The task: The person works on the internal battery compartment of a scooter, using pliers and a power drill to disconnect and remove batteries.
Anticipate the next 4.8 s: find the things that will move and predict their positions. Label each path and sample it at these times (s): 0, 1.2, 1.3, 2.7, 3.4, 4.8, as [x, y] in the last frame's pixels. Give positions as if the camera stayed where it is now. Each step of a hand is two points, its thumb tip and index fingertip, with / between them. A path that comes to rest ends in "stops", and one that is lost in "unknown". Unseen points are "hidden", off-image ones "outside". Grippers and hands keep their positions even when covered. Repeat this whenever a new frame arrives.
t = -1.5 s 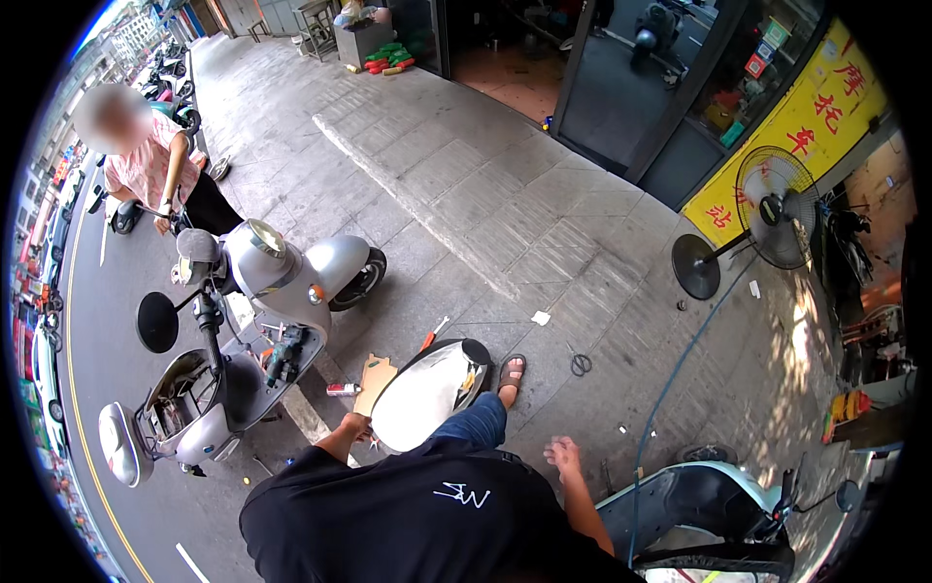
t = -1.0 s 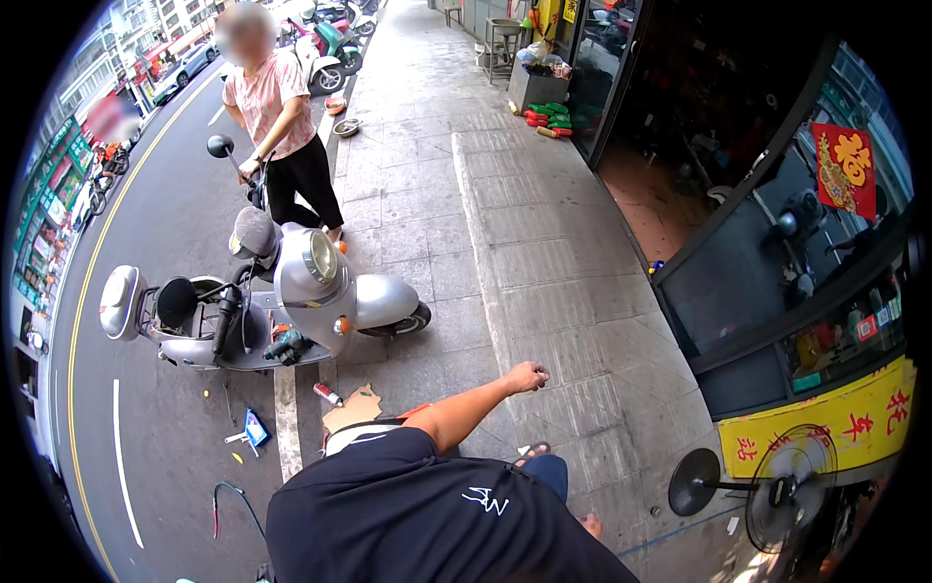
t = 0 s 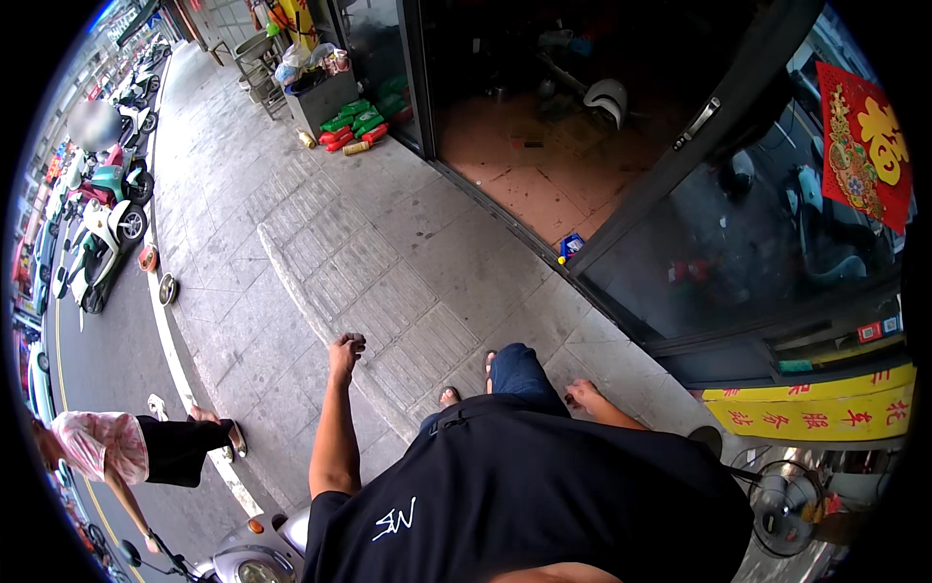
left hand: [357, 340]/[362, 337] [546, 86]/[546, 87] [550, 77]/[550, 77] [734, 147]/[733, 149] [790, 216]/[788, 219] [786, 206]/[788, 210]
right hand: [564, 386]/[566, 389] [598, 210]/[594, 211] [597, 201]/[594, 201] [735, 215]/[731, 219] [713, 159]/[708, 158] [695, 151]/[691, 151]

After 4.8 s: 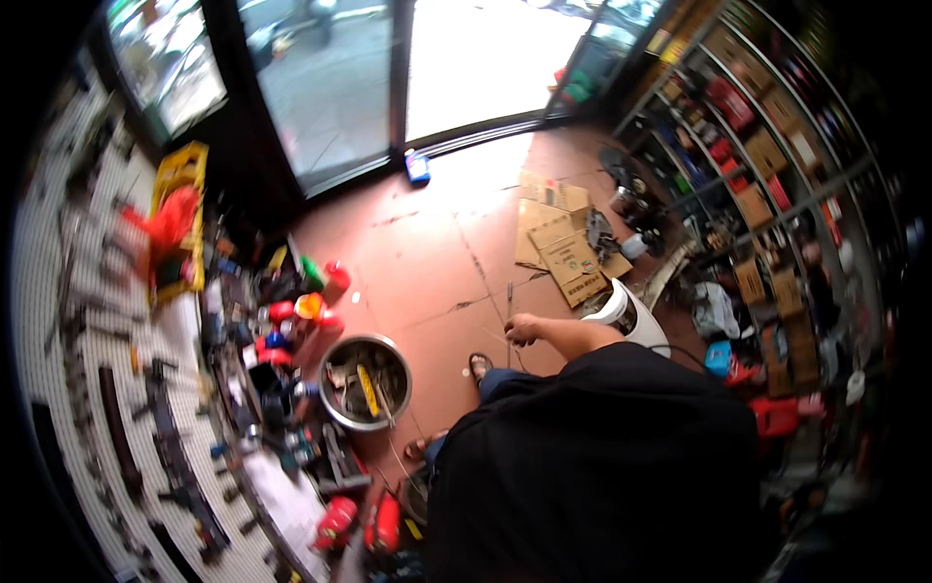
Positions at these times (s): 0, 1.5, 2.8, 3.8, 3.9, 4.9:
long wooden-handled screwdriver: hidden [502, 154] [583, 83] [597, 71] [598, 72] [600, 101]
left hand: [317, 550]/[309, 554] [498, 155]/[494, 161] [580, 87]/[578, 88] [597, 88]/[596, 88] [597, 85]/[595, 85] [606, 105]/[600, 109]
right hand: [511, 336]/[512, 337] [611, 279]/[607, 285] [661, 191]/[660, 196] [716, 204]/[721, 211] [715, 200]/[719, 206] [656, 143]/[656, 149]

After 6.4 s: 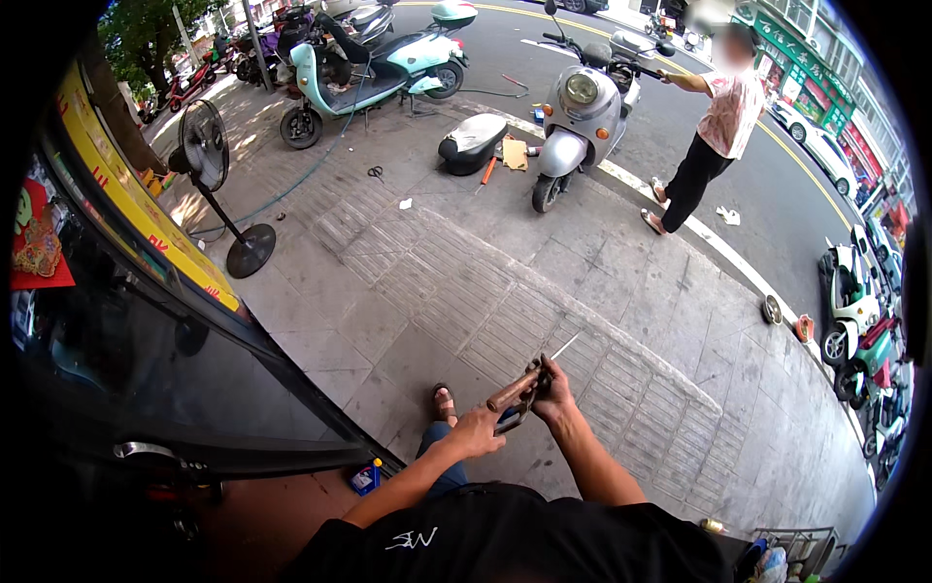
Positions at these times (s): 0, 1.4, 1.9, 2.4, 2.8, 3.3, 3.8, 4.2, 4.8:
long wooden-handled screwdriver: [527, 379] [490, 165] [475, 159] [480, 85] [469, 101] [487, 106] [527, 96] [517, 93] [596, 73]
bunch of metal brackets with a blue piece: [524, 405] [360, 187] [350, 144] [379, 90] [410, 74] [457, 63] [496, 66] [564, 43] [632, 22]
left hand: [503, 435]/[507, 402] [363, 191]/[359, 196] [353, 147]/[348, 148] [386, 92]/[383, 94] [415, 87]/[413, 88] [459, 70]/[458, 70] [489, 62]/[487, 63] [564, 45]/[561, 45] [629, 25]/[631, 22]
right hand: [546, 355]/[536, 365] [490, 171]/[490, 173] [469, 159]/[474, 165] [476, 84]/[478, 92] [467, 97]/[470, 106] [487, 103]/[485, 110] [521, 92]/[523, 99] [514, 88]/[513, 94] [591, 70]/[595, 77]

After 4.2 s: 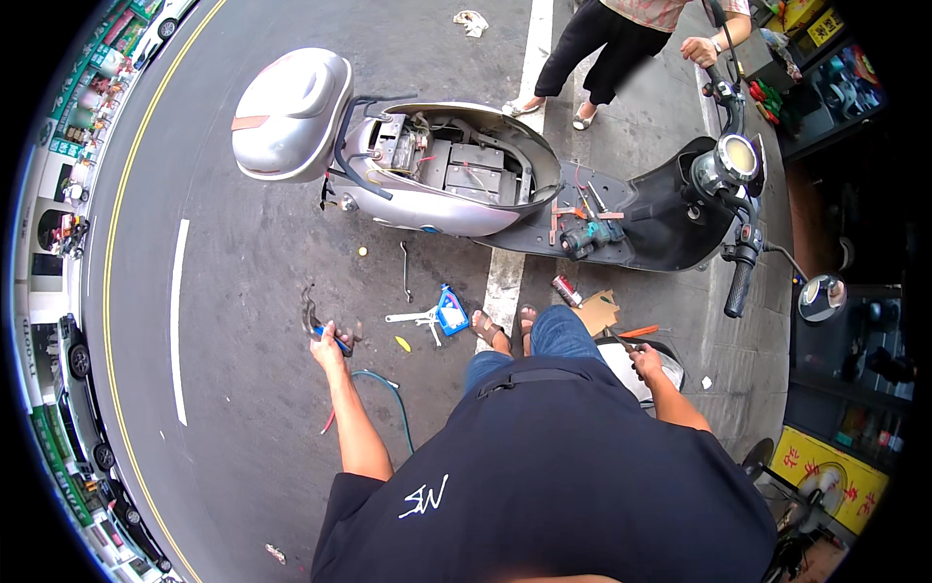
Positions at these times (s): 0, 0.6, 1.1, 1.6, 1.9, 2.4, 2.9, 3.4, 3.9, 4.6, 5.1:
long wooden-handled screwdriver: [625, 344] [523, 187] [484, 161] [479, 153] [473, 152] [468, 155] [465, 166] [460, 171] [522, 164] [505, 167] [503, 180]
bunch of metal brackets with a blue piece: [317, 325] [217, 91] [268, 73] [262, 74] [267, 72] [260, 72] [258, 72] stops
left hand: [328, 325]/[329, 331] [227, 103]/[213, 97] [260, 91]/[261, 74] [261, 86]/[259, 72] [264, 83]/[261, 71] [266, 77]/[257, 72] [266, 77]/[256, 73] [259, 82]/[250, 78] stops
right hand: [628, 354]/[630, 349] [542, 199]/[542, 189] [493, 167]/[491, 162] [493, 154]/[492, 152] [481, 152]/[484, 151] [470, 157]/[472, 162] [470, 168]/[472, 166] [465, 177]/[467, 175] [529, 164]/[529, 166] [512, 169]/[512, 175] [508, 188]/[511, 197]

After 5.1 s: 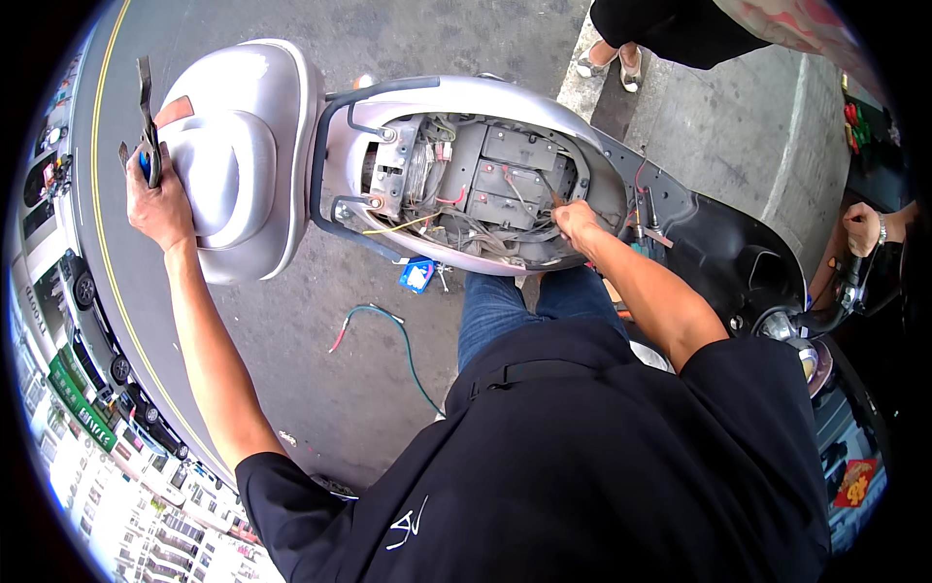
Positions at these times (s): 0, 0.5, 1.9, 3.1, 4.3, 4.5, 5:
long wooden-handled screwdriver: [555, 198] [561, 214] [571, 232] [542, 219] [540, 216] [527, 228] [539, 176]
right hand: [558, 216]/[559, 223] [557, 233]/[563, 231] [584, 257]/[588, 238] [557, 234]/[556, 219] [546, 218]/[557, 203] [536, 250]/[541, 228] [547, 166]/[559, 159]

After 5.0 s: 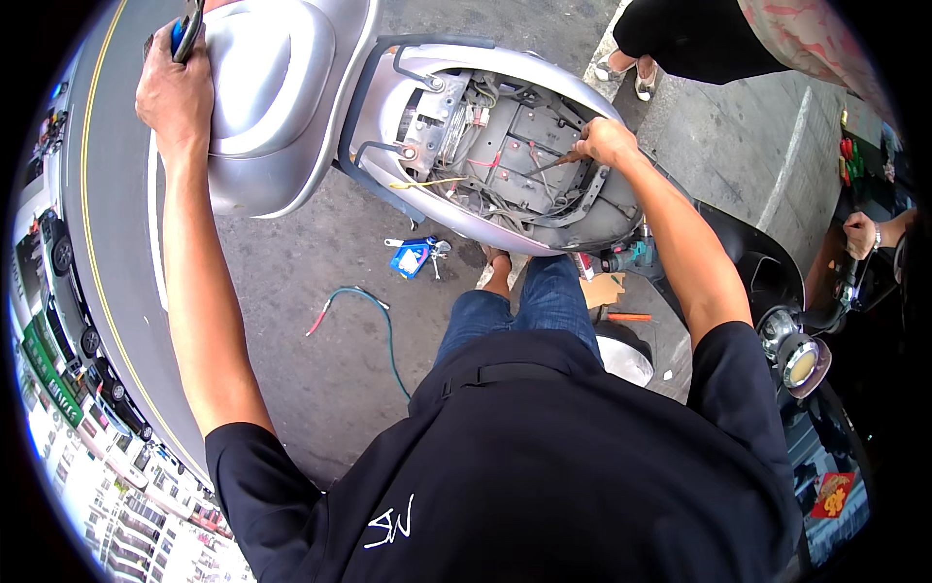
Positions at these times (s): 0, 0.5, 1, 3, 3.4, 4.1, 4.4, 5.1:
long wooden-handled screwdriver: [568, 157] [564, 167] [563, 167] [542, 190] [546, 179] [541, 200] [549, 170] [534, 192]
bunch of metal brackets with a blue piece: [186, 32] [190, 36] hidden [190, 40] [195, 26] [198, 23] [195, 20] [202, 12]
left hand: [204, 26]/[182, 22] [202, 27]/[186, 23] [191, 43]/[197, 17] [196, 37]/[182, 21] [205, 24]/[187, 16] [210, 21]/[192, 12] [207, 22]/[190, 13] [200, 41]/[192, 23]
right hand: [577, 149]/[588, 144] [578, 172]/[581, 160] [586, 169]/[586, 156] [557, 211]/[556, 193] [564, 195]/[560, 179] [559, 222]/[558, 205] [568, 185]/[566, 172] [545, 202]/[552, 197]

